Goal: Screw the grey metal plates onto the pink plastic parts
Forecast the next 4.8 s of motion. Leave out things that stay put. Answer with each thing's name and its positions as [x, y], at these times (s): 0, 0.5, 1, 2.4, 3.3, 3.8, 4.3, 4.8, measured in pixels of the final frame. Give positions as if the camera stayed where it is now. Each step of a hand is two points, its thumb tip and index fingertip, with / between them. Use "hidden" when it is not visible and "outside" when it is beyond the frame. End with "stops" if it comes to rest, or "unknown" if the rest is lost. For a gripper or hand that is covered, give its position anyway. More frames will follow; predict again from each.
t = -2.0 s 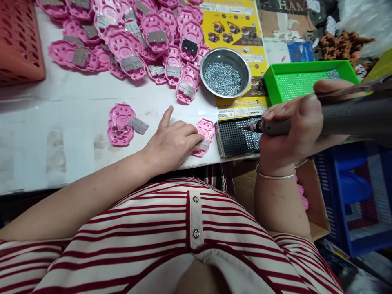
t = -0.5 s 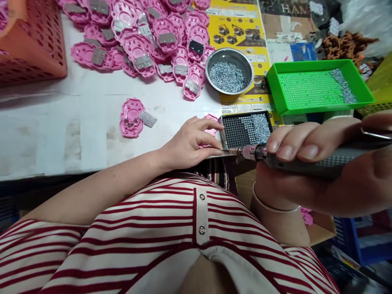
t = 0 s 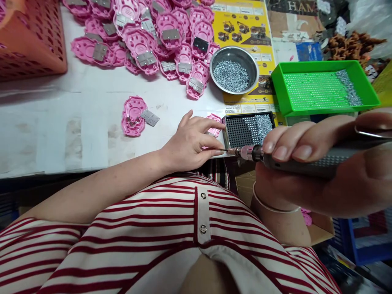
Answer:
grey electric screwdriver: hidden hidden [303, 132] [295, 119] [299, 125] [302, 130] [301, 136] [294, 125]
left hand: [219, 149]/[223, 151] [210, 137]/[210, 140] [206, 135]/[209, 140] [207, 130]/[206, 140] [206, 134]/[205, 140] [210, 142]/[209, 144] [213, 142]/[210, 144] [208, 142]/[212, 133]

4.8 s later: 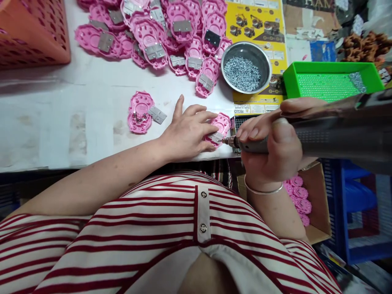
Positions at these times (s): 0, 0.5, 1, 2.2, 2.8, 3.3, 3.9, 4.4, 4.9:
grey electric screwdriver: [318, 135] [317, 133] [311, 129] [308, 128] [303, 134] [305, 137] [306, 141] stops
left hand: [215, 143]/[219, 133] [215, 141]/[217, 134] [215, 142]/[217, 133] [216, 142]/[216, 134] [216, 144]/[226, 133] [220, 147]/[217, 146] [220, 144]/[219, 146] [222, 145]/[217, 145] [223, 146]/[221, 141]
right hand: [270, 129]/[271, 109] [262, 127]/[250, 123] [259, 117]/[272, 100] [250, 118]/[257, 102] [287, 121]/[281, 123] unknown

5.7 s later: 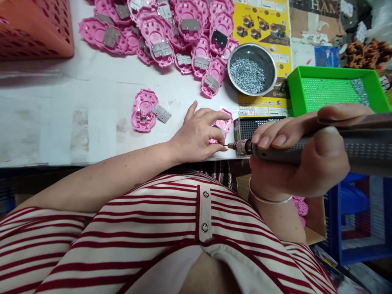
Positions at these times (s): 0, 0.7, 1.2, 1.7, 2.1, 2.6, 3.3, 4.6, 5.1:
grey electric screwdriver: [318, 149] [319, 146] [316, 134] [316, 134] [342, 138] [378, 130] [377, 119] [324, 134] [343, 129]
pink plastic part with metal plate: [222, 126] [222, 127] [223, 130] [223, 131] [222, 132] [223, 134] [222, 135] [224, 132] [224, 132]
left hand: [226, 148]/[222, 146] [222, 148]/[226, 131] [219, 147]/[222, 131] [220, 146]/[223, 133] stops
right hand: [322, 133]/[315, 135] [316, 128]/[301, 133] [283, 124]/[294, 103] [269, 118]/[266, 102] [311, 128]/[324, 105] [348, 107]/[356, 97] [340, 99]/[348, 92] [261, 123]/[261, 106] unknown

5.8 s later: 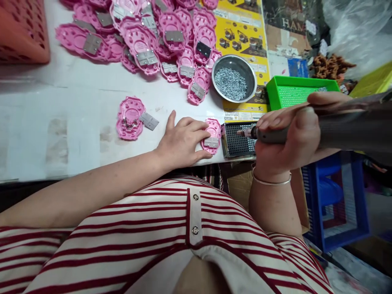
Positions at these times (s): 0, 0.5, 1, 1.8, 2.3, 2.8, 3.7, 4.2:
grey electric screwdriver: [325, 129] [333, 116] [334, 115] [308, 116] [292, 117] [316, 144] [294, 168] [289, 168]
pink plastic part with metal plate: [211, 136] [211, 138] [211, 137] [212, 136] [211, 136] [211, 135] [181, 78] [181, 78]
pink plastic part with metal plate: [130, 118] [130, 118] [130, 118] [130, 118] [130, 118] [130, 118] [133, 113] [151, 114]
left hand: [212, 152]/[211, 138] [210, 154]/[209, 139] [210, 154]/[210, 138] [211, 150]/[212, 135] [209, 149]/[212, 135] [211, 150]/[208, 136] [151, 128]/[149, 104] [157, 113]/[157, 115]
right hand: [294, 110]/[303, 98] [299, 103]/[306, 94] [300, 100]/[305, 92] unknown

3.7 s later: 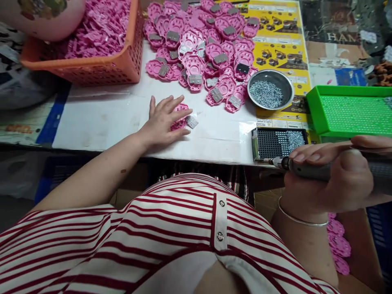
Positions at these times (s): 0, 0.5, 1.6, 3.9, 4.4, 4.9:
grey electric screwdriver: [337, 171] [331, 171] [349, 177] hidden outside [380, 176]
pink plastic part with metal plate: [180, 118] [193, 119] [205, 136] hidden hidden [241, 147]
left hand: [189, 131]/[191, 113] [196, 120]/[195, 121] [205, 146]/[207, 138] [269, 159]/[266, 159] [268, 156]/[263, 156] [241, 158]/[239, 147]
right hand: [351, 153]/[318, 166] [357, 153]/[318, 169] [378, 151]/[372, 149] unknown

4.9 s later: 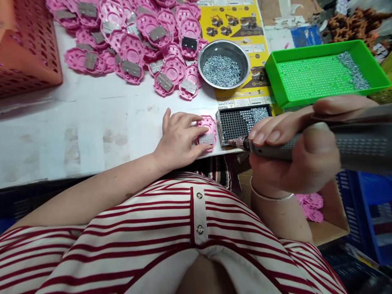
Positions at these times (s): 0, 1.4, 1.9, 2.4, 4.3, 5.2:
grey electric screwdriver: [322, 147] [298, 115] [289, 110] hidden [307, 138] [309, 121]
left hand: [211, 145]/[207, 133] [210, 140]/[210, 136] [210, 140]/[210, 136] [211, 140]/[209, 137] [209, 138]/[210, 140] [208, 139]/[211, 143]
right hand: [303, 128]/[302, 109] [246, 109]/[243, 86] [243, 102]/[243, 88] unknown

